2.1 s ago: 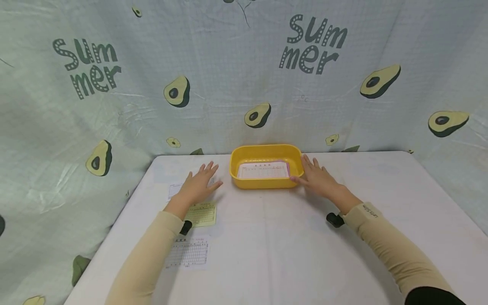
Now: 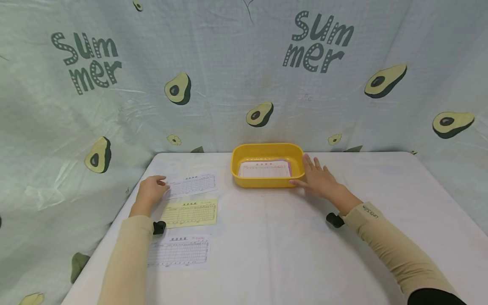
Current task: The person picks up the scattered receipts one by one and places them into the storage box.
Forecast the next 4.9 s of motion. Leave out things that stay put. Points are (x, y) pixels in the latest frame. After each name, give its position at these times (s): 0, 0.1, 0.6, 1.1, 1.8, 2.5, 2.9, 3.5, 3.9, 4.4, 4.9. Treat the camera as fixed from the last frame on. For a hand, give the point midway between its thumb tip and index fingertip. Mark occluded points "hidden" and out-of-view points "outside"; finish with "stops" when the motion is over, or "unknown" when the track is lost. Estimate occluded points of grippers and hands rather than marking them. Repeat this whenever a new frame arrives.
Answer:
white paper receipt: (191, 185) (191, 185) (191, 185) (191, 185) (197, 181) (190, 184) (190, 177) (193, 160) (207, 153) (229, 154) (246, 158)
left hand: (164, 182) (163, 182) (167, 183) (169, 184) (170, 182) (165, 175) (164, 173) (165, 159) (179, 153) (201, 152) (219, 153)

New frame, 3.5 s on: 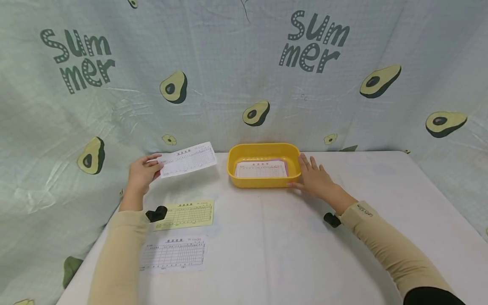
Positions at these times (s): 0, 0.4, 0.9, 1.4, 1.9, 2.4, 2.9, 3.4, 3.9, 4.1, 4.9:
white paper receipt: (187, 160) (201, 153) (224, 155) (242, 158) (253, 159) (262, 159) (263, 164) (264, 168) stops
left hand: (159, 160) (173, 154) (197, 152) (215, 153) (226, 153) (235, 152) (239, 154) (239, 150) (237, 148) (233, 146) (201, 149)

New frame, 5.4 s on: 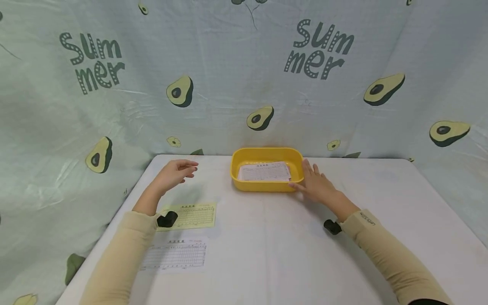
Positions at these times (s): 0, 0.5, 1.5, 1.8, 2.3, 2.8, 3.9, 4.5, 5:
yellow paper receipt: (187, 217) (187, 217) (187, 217) (187, 217) (187, 217) (187, 214) (186, 207) (188, 193) (192, 173)
left hand: (194, 167) (181, 187) (161, 210) (161, 211) (161, 211) (161, 210) (159, 200) (162, 184) (164, 168)

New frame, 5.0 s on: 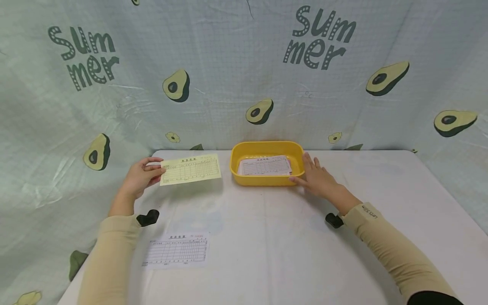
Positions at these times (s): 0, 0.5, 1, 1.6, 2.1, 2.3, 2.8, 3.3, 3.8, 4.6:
yellow paper receipt: (191, 169) (206, 153) (233, 154) (254, 155) (265, 156) (266, 156) (267, 161) (267, 165) stops
left hand: (162, 164) (176, 153) (203, 152) (223, 151) (235, 150) (238, 150) (242, 151) (242, 151) (241, 148) (233, 158)

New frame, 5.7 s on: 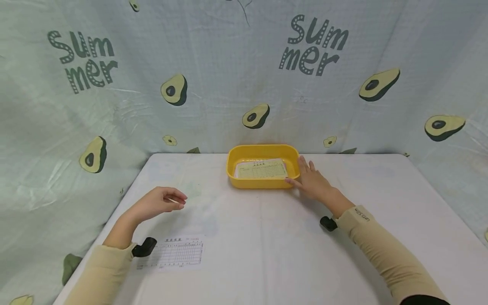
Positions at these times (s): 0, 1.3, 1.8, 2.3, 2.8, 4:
left hand: (183, 204) (146, 239) (146, 238) (145, 233) (144, 239) (143, 240)

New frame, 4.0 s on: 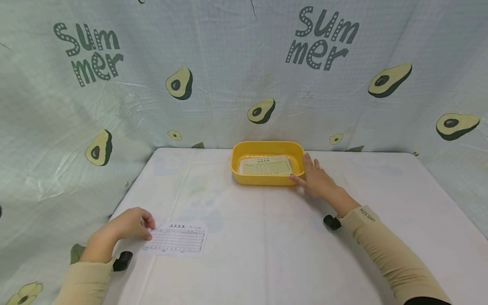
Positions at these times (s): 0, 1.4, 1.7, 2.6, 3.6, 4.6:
white paper receipt: (173, 240) (173, 235) (171, 231) (180, 203) (202, 162) (243, 154)
left hand: (148, 234) (152, 221) (151, 216) (156, 191) (173, 155) (213, 149)

